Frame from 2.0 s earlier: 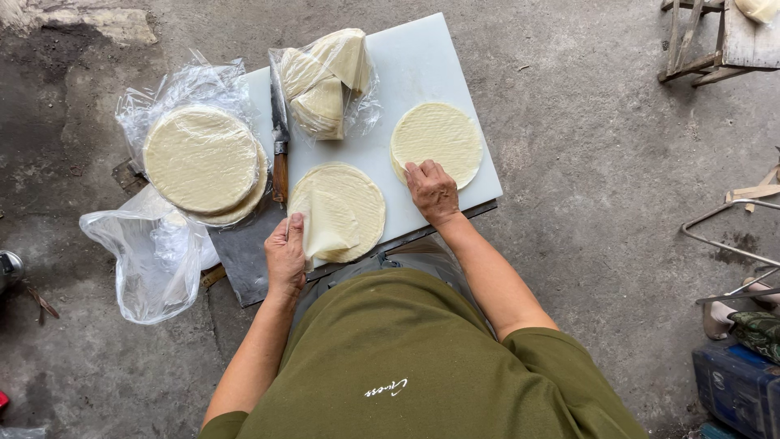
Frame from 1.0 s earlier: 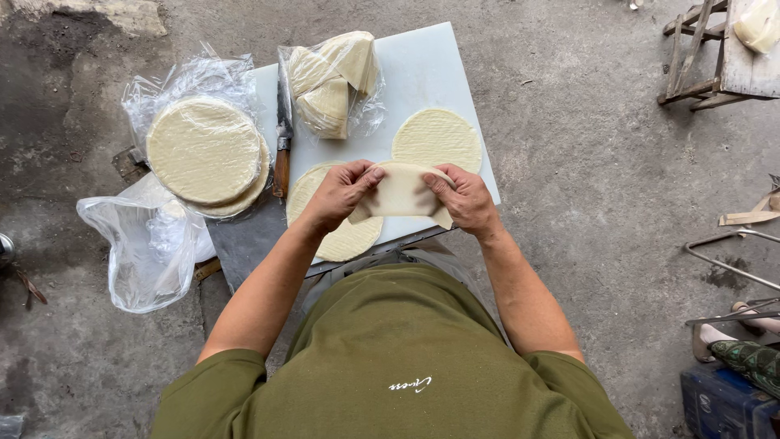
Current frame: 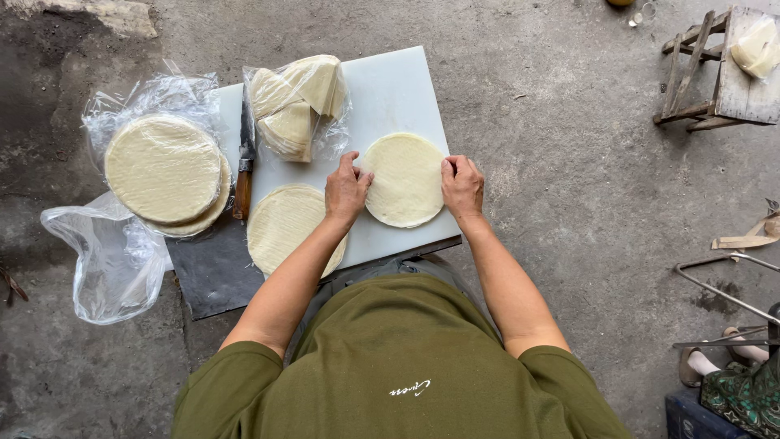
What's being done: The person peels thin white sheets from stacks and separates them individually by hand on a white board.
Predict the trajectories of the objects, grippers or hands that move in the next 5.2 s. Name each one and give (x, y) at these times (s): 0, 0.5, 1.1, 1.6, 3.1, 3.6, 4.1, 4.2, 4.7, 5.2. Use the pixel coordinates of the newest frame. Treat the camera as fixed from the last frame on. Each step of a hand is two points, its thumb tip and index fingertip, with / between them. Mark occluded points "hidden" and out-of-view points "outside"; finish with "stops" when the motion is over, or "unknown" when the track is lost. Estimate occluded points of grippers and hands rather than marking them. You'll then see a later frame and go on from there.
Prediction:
thin round white sheet: (403, 179) (401, 184) (345, 188) stops
small stack of round white sheets: (292, 228) (292, 228) (297, 231) (295, 235) (268, 242) (286, 234) (295, 228) (274, 238) (289, 228) (283, 240)
left hand: (371, 175)/(355, 153) (371, 178)/(351, 154) (275, 243)/(243, 230) (279, 238)/(273, 232) (269, 233)/(280, 231) (256, 220)/(259, 214) (256, 217)/(271, 216) (244, 217)/(267, 214) (268, 222)/(273, 216) (269, 237)/(269, 223)
right hand: (446, 161)/(449, 161) (439, 165)/(452, 152) (360, 214)/(366, 196) (323, 221)/(340, 203) (265, 253)/(291, 223) (351, 225)/(349, 221) (340, 222)/(339, 202) (325, 219)/(324, 203) (314, 217)/(326, 214) (306, 228)/(324, 187)

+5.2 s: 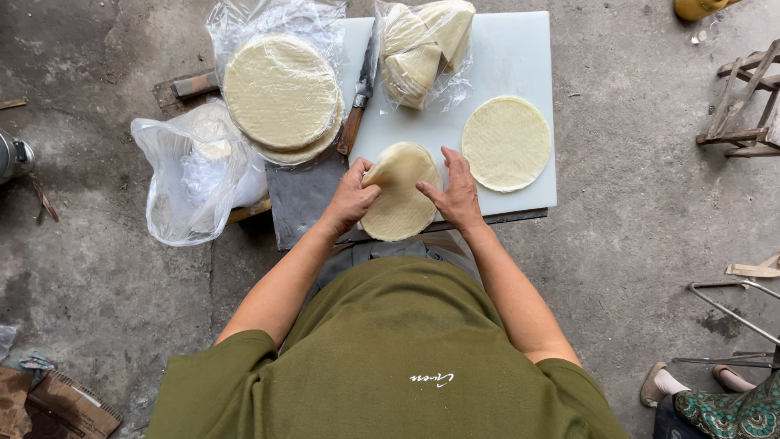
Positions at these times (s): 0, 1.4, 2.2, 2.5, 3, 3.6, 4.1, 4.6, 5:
small stack of round white sheets: (400, 191) (417, 207) (415, 187) (405, 187) (413, 182) (418, 179) (425, 187) (440, 192) (444, 194)
left hand: (377, 190)/(379, 175) (409, 193)/(422, 145) (391, 175)/(395, 149) (400, 167)/(409, 149) (419, 187)/(426, 146) (391, 176)/(402, 152) (411, 186)/(420, 174) (404, 174)/(417, 169) (420, 191)/(429, 175)
right hand: (418, 184)/(445, 147) (426, 190)/(438, 152) (447, 168)/(439, 159) (446, 172)/(440, 148) (434, 183)/(441, 144) (458, 170)/(453, 165) (463, 177)/(459, 172) (484, 176)/(474, 162) (489, 178)/(480, 175)

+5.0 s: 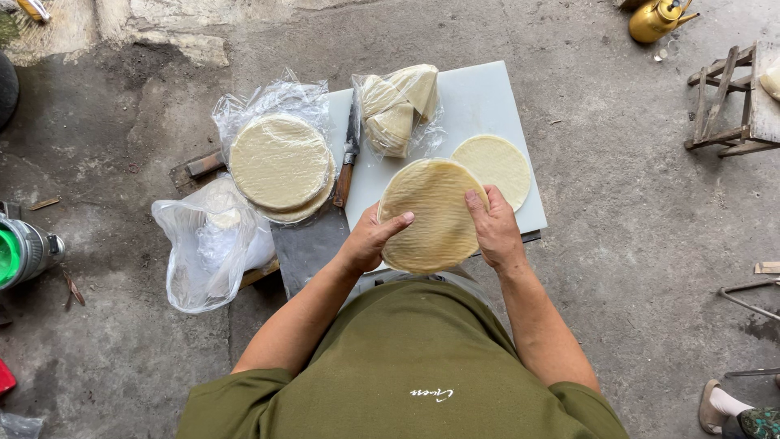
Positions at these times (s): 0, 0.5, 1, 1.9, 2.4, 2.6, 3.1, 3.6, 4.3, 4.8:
small stack of round white sheets: (431, 216) (412, 209) (413, 213) (423, 217) (403, 210) (411, 220) (412, 220) (398, 208) (417, 218) (410, 216)
left hand: (407, 216)/(415, 201) (413, 206)/(407, 165) (418, 215)/(417, 168) (402, 216)/(407, 183) (412, 195)/(413, 174) (416, 206)/(423, 183) (404, 211)/(415, 193) (405, 192)/(414, 182) (404, 210)/(412, 193) (385, 201)/(395, 182)
right hand: (471, 195)/(463, 194) (430, 217)/(422, 184) (431, 216)/(424, 179) (456, 188)/(448, 171) (425, 204)/(425, 170) (426, 206)/(430, 171) (433, 194)/(432, 160) (423, 212)/(420, 180) (439, 183)/(442, 149) (449, 196)/(440, 182)

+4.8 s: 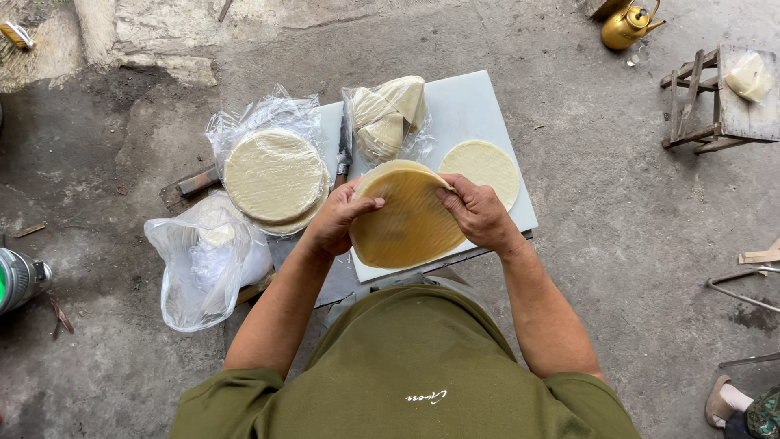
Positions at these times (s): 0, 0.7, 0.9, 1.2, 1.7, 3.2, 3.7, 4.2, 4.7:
left hand: (380, 202)/(388, 183) (401, 207)/(409, 190) (399, 211)/(406, 183) (396, 209)/(402, 193) (405, 217)/(409, 178) (398, 214)/(402, 185) (402, 205)/(406, 171) (388, 207)/(394, 180) (403, 221)/(412, 176)
right hand: (442, 194)/(432, 181) (417, 198)/(415, 163) (419, 195)/(416, 161) (447, 185)/(440, 176) (417, 210)/(416, 175) (434, 189)/(426, 160) (415, 196)/(422, 157) (430, 199)/(420, 167) (419, 202)/(432, 163)

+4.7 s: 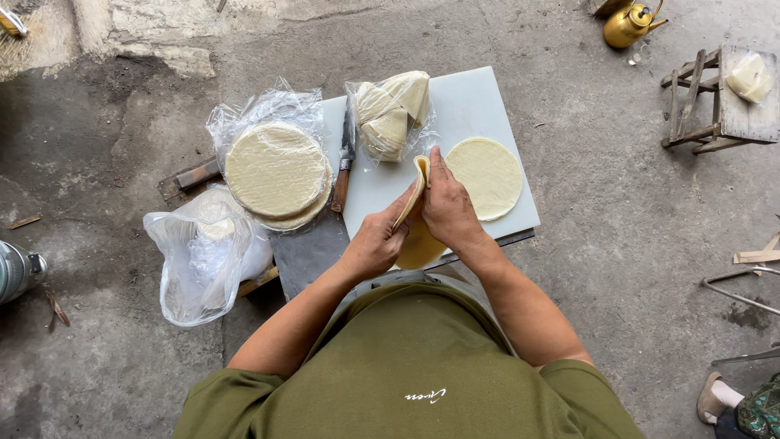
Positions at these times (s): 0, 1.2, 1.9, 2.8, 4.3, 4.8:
small stack of round white sheets: (417, 217) (400, 214) stops
left hand: (404, 219)/(415, 173) (371, 220)/(372, 208) (368, 218)/(374, 209) (377, 223)/(379, 225) stops
right hand: (421, 199)/(435, 160) (379, 210)/(378, 212) (377, 212)/(374, 212) (383, 218)/(383, 220) (379, 222)/(382, 220) (376, 224)/(382, 217)

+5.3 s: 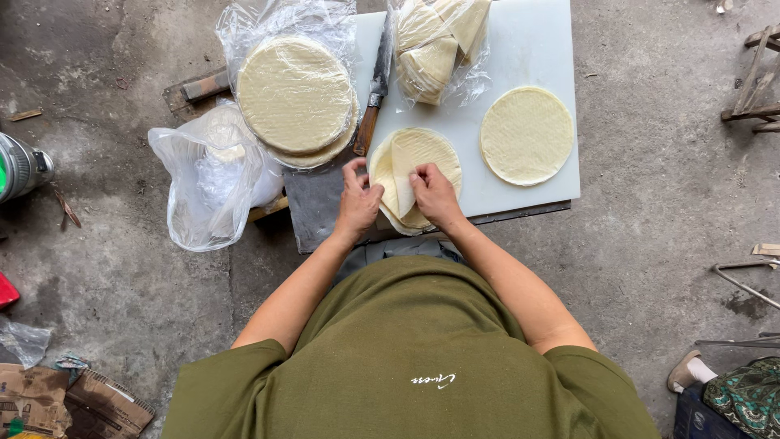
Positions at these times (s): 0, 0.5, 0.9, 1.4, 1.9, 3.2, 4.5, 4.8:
small stack of round white sheets: (414, 180) (414, 181) (412, 183) (407, 187) (406, 186) (429, 176) stops
thin round white sheet: hidden hidden hidden (430, 186) (435, 186) (602, 116) (519, 130) (519, 131)
left hand: (378, 185)/(366, 168) (397, 176)/(386, 170) (403, 182)/(393, 169) (401, 166)/(395, 169) (415, 163)/(415, 164) (401, 163)/(393, 166) stops
right hand: (414, 176)/(415, 176) (412, 177)/(410, 174) (409, 165)/(406, 168) (436, 167)/(430, 169) (438, 170)/(431, 176) (564, 107)/(557, 117) (558, 142)/(560, 146) (561, 144)/(560, 149)

